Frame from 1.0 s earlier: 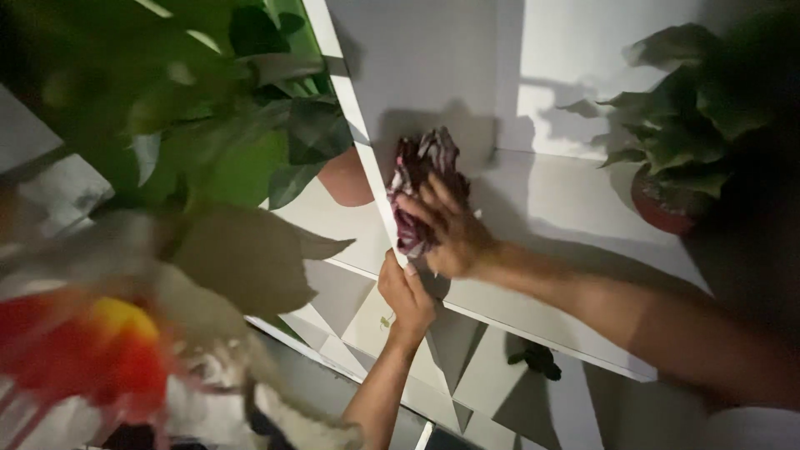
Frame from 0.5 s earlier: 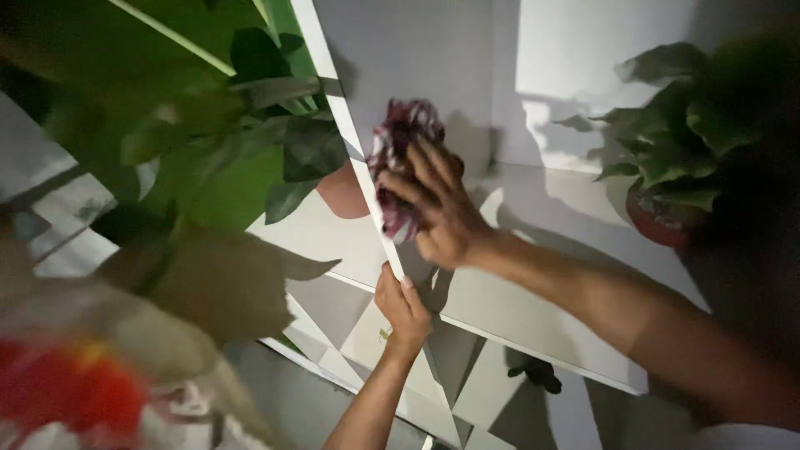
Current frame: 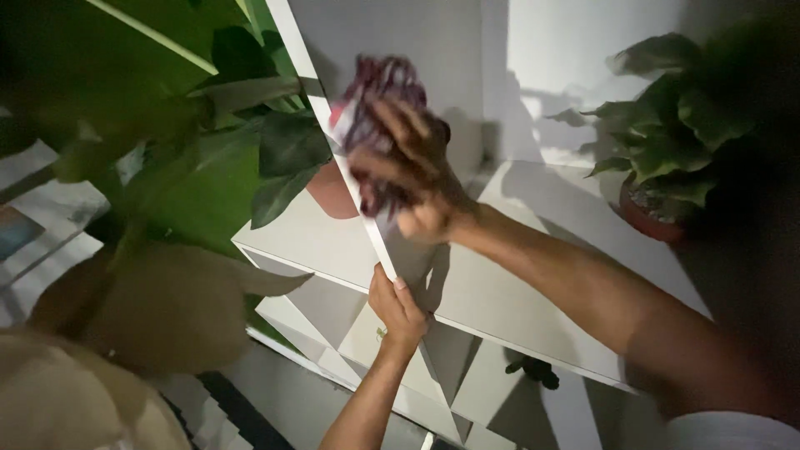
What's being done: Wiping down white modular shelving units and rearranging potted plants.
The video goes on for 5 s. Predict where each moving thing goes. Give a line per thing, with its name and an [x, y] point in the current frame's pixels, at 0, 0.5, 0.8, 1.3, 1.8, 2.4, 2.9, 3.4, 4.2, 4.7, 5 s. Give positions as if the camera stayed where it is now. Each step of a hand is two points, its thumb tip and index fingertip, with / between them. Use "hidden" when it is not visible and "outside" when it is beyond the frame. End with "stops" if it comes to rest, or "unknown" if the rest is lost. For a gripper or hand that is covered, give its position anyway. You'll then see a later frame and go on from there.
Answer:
maroon and white patterned cloth: [381, 125] [362, 86] [468, 109] [478, 91] [477, 169] [444, 63] [426, 72] [484, 124] [492, 113] [470, 206] [433, 299]
right hand: [388, 183]/[356, 164] [369, 145]/[355, 126] [463, 96]/[466, 82] [485, 117]/[479, 55] [475, 192]/[488, 192] [446, 73]/[444, 23] [415, 102]/[416, 78] [473, 122]/[478, 127] [486, 144]/[487, 115] [454, 229]/[468, 217] [449, 309]/[450, 302]

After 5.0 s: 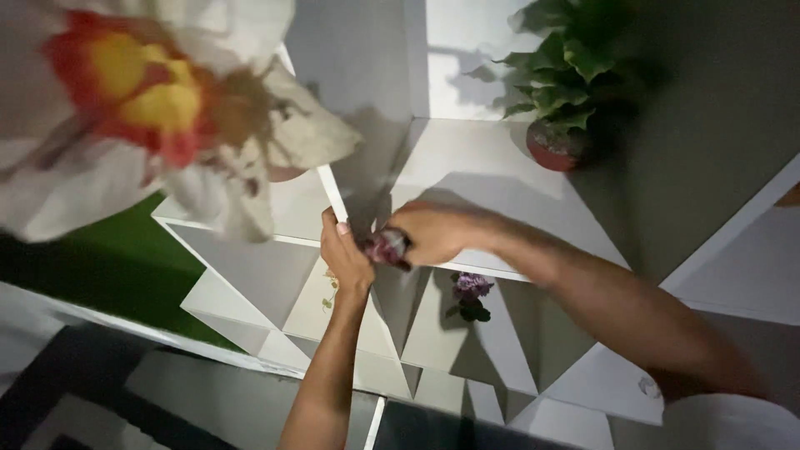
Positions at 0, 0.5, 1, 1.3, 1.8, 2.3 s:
maroon and white patterned cloth: [388, 246] [390, 215] [409, 223] [448, 184] [468, 201] [480, 161]
left hand: [340, 224]/[347, 208] [338, 221]/[343, 201] [344, 209]/[328, 195] [370, 222]/[339, 194] [474, 219]/[473, 181] [502, 171]/[490, 153]
right hand: [404, 252]/[404, 248] [396, 237]/[384, 231] [419, 239]/[405, 223] [435, 214]/[416, 186] [538, 213]/[535, 195] [527, 220]/[520, 203]

